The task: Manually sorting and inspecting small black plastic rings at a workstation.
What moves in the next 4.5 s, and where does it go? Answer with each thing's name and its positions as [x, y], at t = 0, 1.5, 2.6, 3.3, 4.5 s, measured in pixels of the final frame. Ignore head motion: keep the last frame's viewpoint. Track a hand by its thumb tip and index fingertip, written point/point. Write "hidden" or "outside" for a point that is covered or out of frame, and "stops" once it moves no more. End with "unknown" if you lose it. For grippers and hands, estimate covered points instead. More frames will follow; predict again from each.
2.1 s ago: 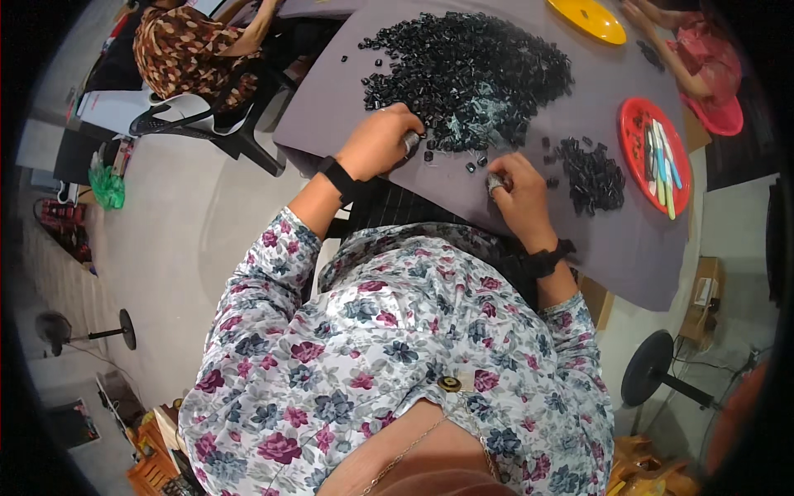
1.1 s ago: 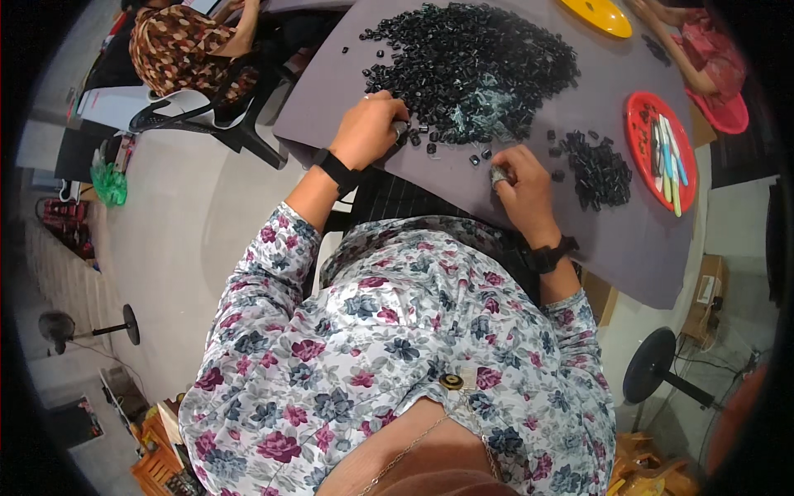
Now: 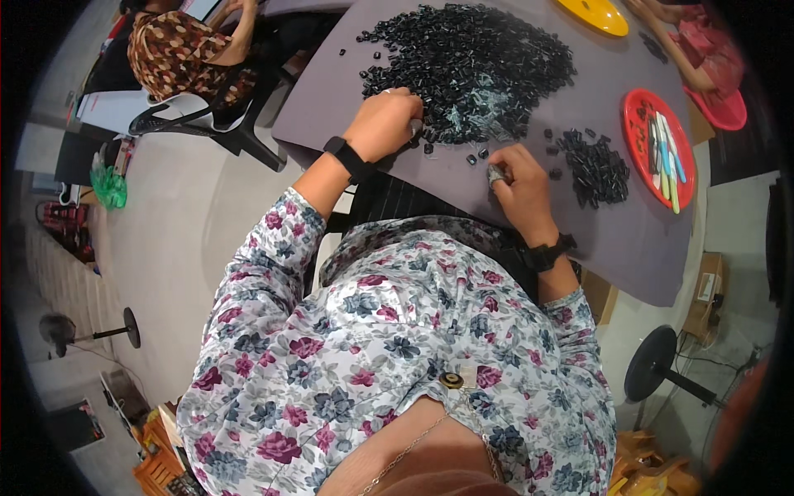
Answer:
small black plastic ring: hidden [452, 174] [440, 161] stops
left hand: [404, 121]/[414, 116] [439, 171]/[450, 168] [433, 158]/[440, 156] stops
right hand: [500, 175]/[496, 162] [468, 183]/[459, 165] [490, 167]/[480, 151] [488, 158]/[482, 149] [475, 164]/[464, 148]

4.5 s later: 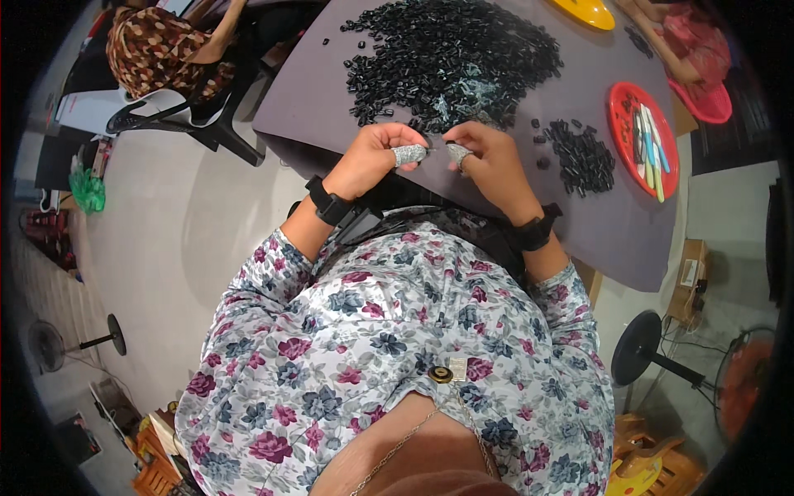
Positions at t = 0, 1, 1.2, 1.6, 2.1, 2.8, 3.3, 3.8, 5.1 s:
small black plastic ring: [427, 151] [448, 153] [448, 155] hidden hidden hidden hidden hidden hidden
left hand: [412, 151]/[425, 146] [434, 156]/[448, 150] [430, 161]/[444, 155] [413, 159]/[435, 150] [420, 163]/[443, 141] [411, 165]/[456, 122] [407, 157]/[449, 128] [410, 162]/[432, 151] [421, 158]/[438, 145]
right hand: [460, 155]/[449, 138] [465, 160]/[455, 150] [465, 164]/[454, 151] [458, 162]/[442, 150] [459, 160]/[443, 147] [449, 156]/[436, 142] [450, 157]/[439, 149] [460, 163]/[453, 152] [474, 144]/[469, 137]

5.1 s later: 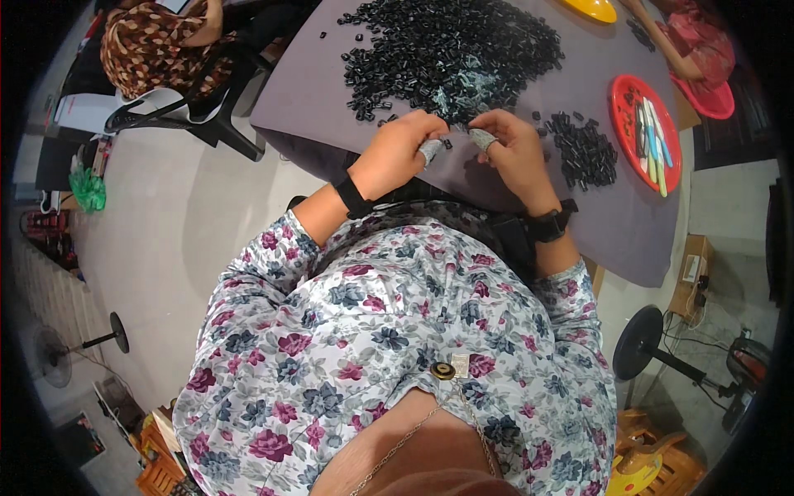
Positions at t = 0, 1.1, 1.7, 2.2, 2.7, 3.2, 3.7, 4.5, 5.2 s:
left hand: [423, 150]/[440, 137] [429, 138]/[440, 135] [438, 145]/[450, 134] [416, 153]/[437, 138] [423, 166]/[463, 128] [427, 167]/[473, 131] [426, 163]/[466, 128] [429, 151]/[438, 143] [425, 153]/[441, 146]
right hand: [476, 136]/[471, 129] [465, 141]/[456, 133] [462, 146]/[456, 140] [455, 154]/[441, 143] [451, 153]/[440, 148] [453, 161]/[452, 163] [451, 155]/[450, 152] [460, 150]/[449, 140] [462, 153]/[452, 145]

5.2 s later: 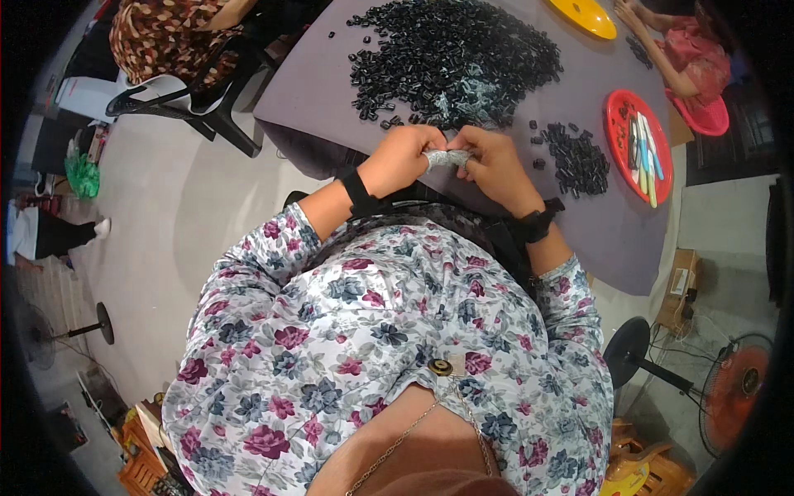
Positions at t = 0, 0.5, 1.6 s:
left hand: [425, 156]/[441, 150] [419, 164]/[458, 132] [430, 155]/[442, 121]

